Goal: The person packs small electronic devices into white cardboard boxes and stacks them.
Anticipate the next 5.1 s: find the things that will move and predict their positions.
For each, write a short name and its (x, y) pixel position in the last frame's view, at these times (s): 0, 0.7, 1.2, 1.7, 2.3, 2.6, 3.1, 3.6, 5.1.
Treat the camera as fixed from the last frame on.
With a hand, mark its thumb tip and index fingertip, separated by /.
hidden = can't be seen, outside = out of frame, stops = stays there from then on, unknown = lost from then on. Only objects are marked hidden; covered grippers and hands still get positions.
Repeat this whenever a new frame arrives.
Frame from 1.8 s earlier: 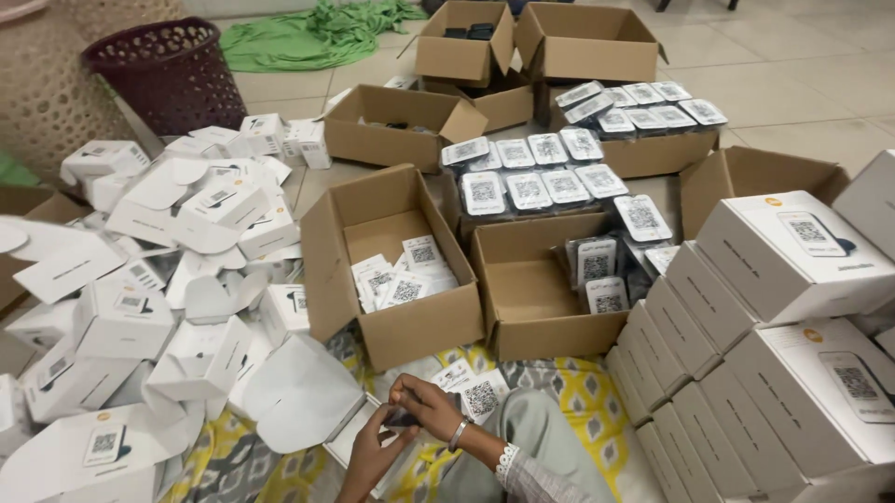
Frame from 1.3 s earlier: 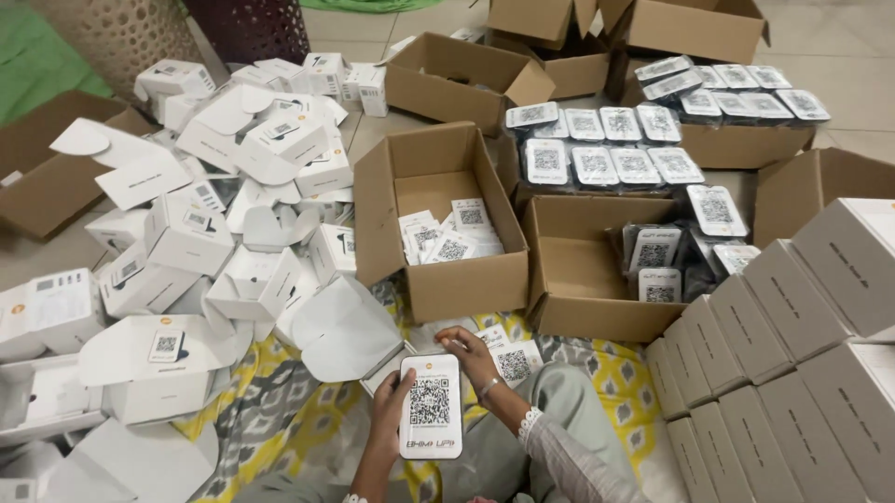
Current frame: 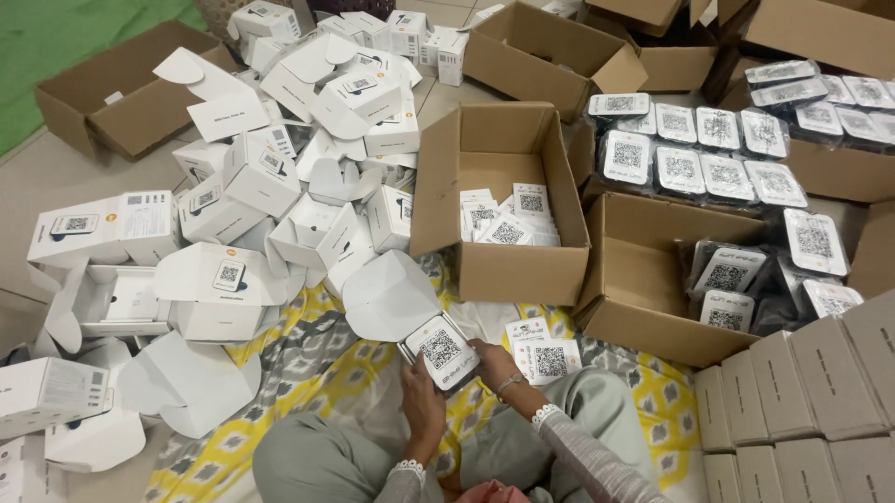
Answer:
QR code card: (550, 361) (550, 361) (550, 361) (540, 357) (534, 359) (502, 351) (440, 364) (442, 357) (440, 374)
left hand: (440, 389)/(419, 351) (442, 384)/(405, 354) (439, 380)/(417, 336) (505, 363)/(497, 330) (512, 372)/(507, 344) (465, 374)/(456, 357) (426, 376)/(418, 363) (367, 310)/(381, 309) (405, 344)/(406, 331)
right hand: (476, 368)/(468, 342) (464, 392)/(454, 337) (464, 386)/(451, 341) (517, 372)/(518, 325) (539, 353)/(545, 338) (523, 342)/(527, 345) (446, 393)/(437, 352) (455, 387)/(431, 346) (443, 393)/(446, 356)

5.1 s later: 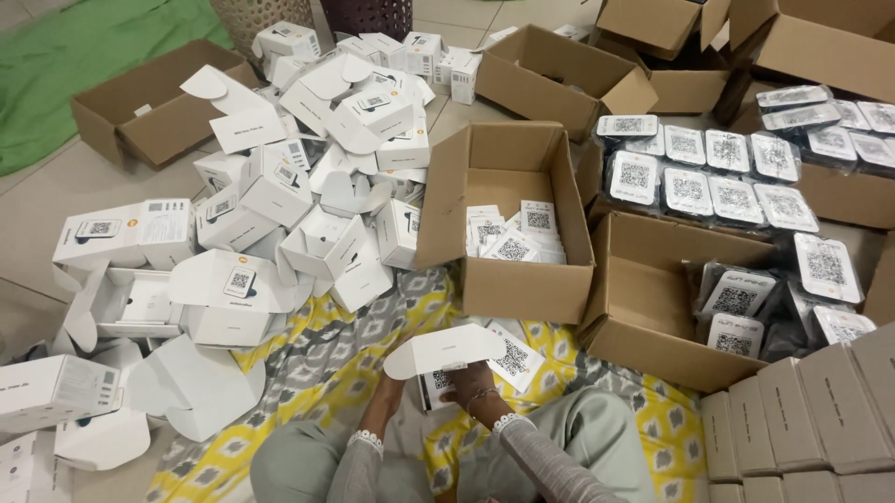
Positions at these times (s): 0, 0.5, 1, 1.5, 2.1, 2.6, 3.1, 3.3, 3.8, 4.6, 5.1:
white cardboard product box: (443, 369) (445, 366) (448, 365) (454, 366) (454, 388) (451, 372) (449, 361) (449, 357) (448, 362) (450, 373) (452, 377)
left hand: (408, 352)/(410, 339) (381, 339)/(393, 331) (395, 330)/(408, 335) (429, 351)/(411, 338) (434, 386)/(423, 380) (424, 352)/(409, 347) (415, 340)/(412, 347) (415, 336)/(409, 344) (416, 343)/(418, 341) (427, 360)/(420, 343) (430, 369)/(431, 358)
right hand: (444, 402)/(448, 366) (497, 358)/(493, 355) (493, 356)/(484, 358) (502, 360)/(497, 352) (469, 387)/(478, 374) (487, 347)/(485, 353) (435, 388)/(437, 349) (436, 388)/(439, 352) (434, 379)/(438, 349) (488, 368)/(488, 357) (497, 342)/(483, 352)

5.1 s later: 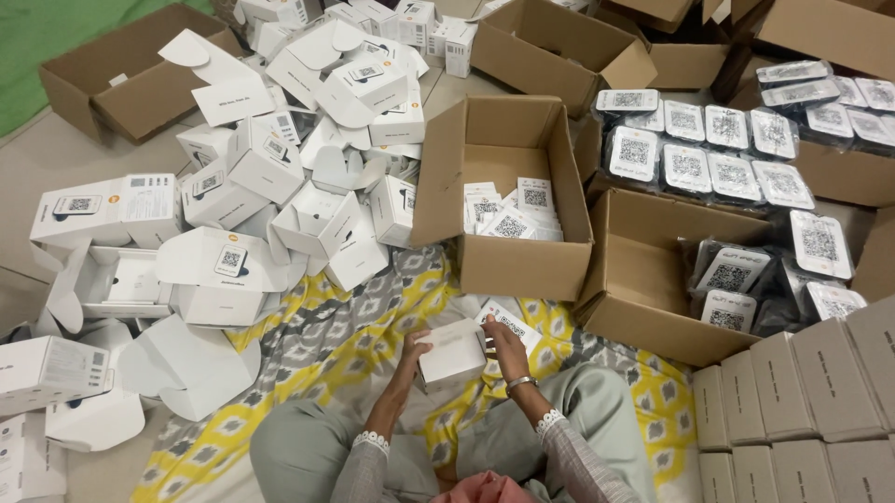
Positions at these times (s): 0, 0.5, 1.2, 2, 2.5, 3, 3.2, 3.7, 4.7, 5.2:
white cardboard product box: (450, 354) (449, 355) (488, 349) outside outside outside outside hidden hidden hidden
white cardboard product box: hidden hidden hidden hidden hidden hidden hidden outside outside (11, 479)
left hand: (428, 345)/(429, 335) (438, 362)/(404, 331) (475, 391)/(453, 325) outside outside outside (830, 448)/(807, 367) (385, 324)/(358, 304) outside (148, 464)/(26, 471)
right hand: (495, 318)/(482, 329) (467, 349)/(483, 318) (508, 381)/(511, 328) outside outside outside (870, 484)/outside (426, 371)/(418, 353) (216, 483)/(202, 461) (221, 456)/(204, 429)

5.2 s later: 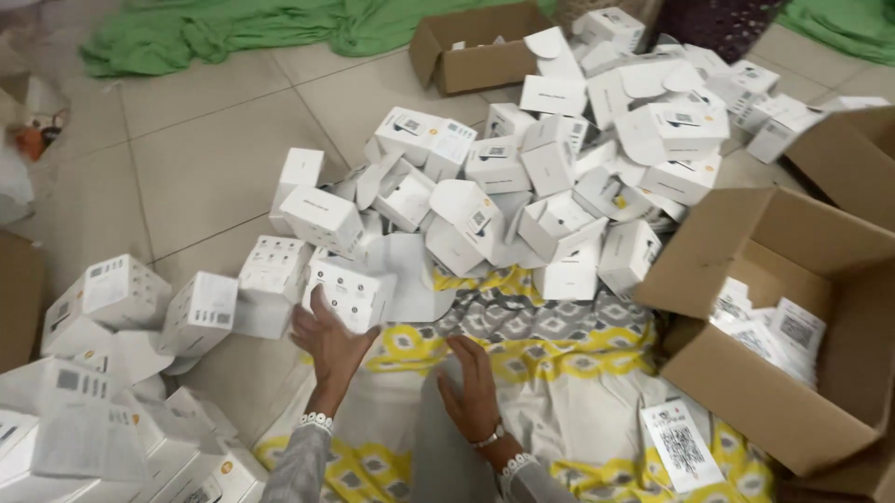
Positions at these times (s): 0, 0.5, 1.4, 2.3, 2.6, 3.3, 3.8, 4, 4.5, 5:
white cardboard product box: (347, 293) (734, 453) (644, 449) (620, 457) (623, 450) (594, 422) (593, 406) stops
left hand: (372, 334)/(321, 288) (643, 412)/(666, 428) (550, 407)/(555, 409) (583, 471)/(573, 468) (584, 461)/(566, 463) (592, 443)/(582, 442) outside outside outside outside
right hand: (436, 370)/(444, 342) (653, 490)/(734, 458) (687, 451)/(692, 435) (651, 440)/(655, 423) (731, 367)/(752, 334) (721, 477)/(744, 460) outside outside outside outside

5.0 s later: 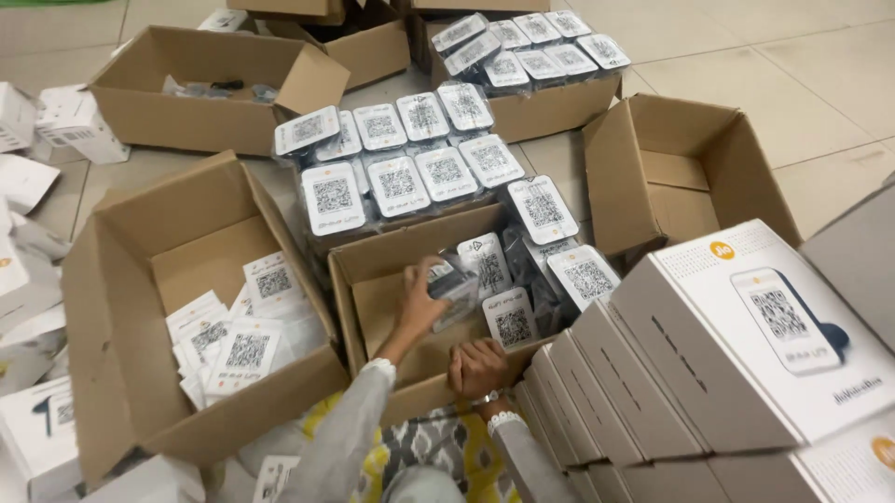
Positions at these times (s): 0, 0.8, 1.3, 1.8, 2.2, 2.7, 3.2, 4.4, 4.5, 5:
white cardboard product box: (154, 486) (154, 486) (154, 486) (154, 486) (154, 486) outside outside outside outside outside
QR code speaker device: (447, 286) outside outside outside outside outside outside outside outside outside
left hand: (448, 303)/(441, 262) outside outside outside outside outside outside outside outside outside
right hand: (456, 355)/(455, 358) outside outside outside outside outside outside outside outside outside/(314, 459)

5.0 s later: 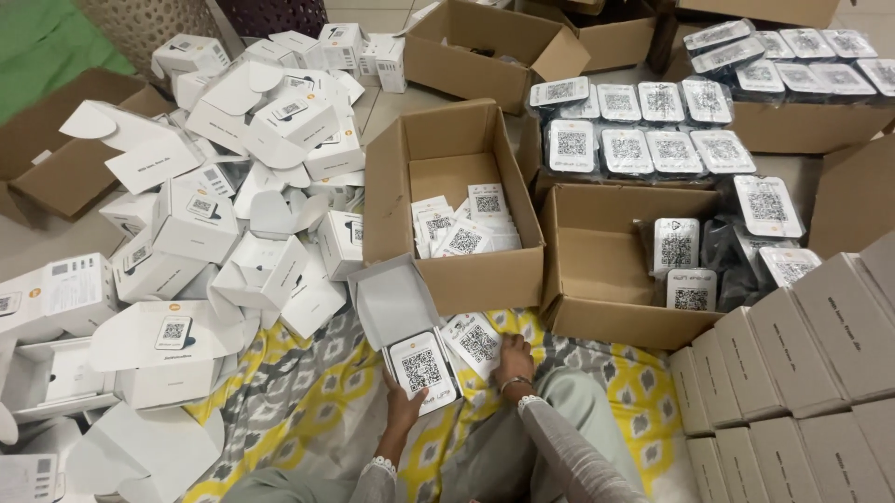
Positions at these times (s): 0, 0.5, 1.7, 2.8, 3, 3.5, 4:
QR code card: (475, 344) (473, 341) (470, 346) (414, 371) (419, 369) (421, 371) hidden
left hand: (425, 389)/(383, 365) (421, 387)/(382, 366) (417, 385)/(378, 368) (419, 399)/(402, 378) (414, 382)/(392, 356) (350, 325)/(367, 319) (347, 344)/(382, 336)
right hand: (498, 371)/(506, 334) (484, 366)/(497, 336) (474, 375)/(498, 342) (436, 389)/(411, 358) (434, 402)/(407, 374) (434, 403)/(408, 374) (448, 381)/(456, 362)

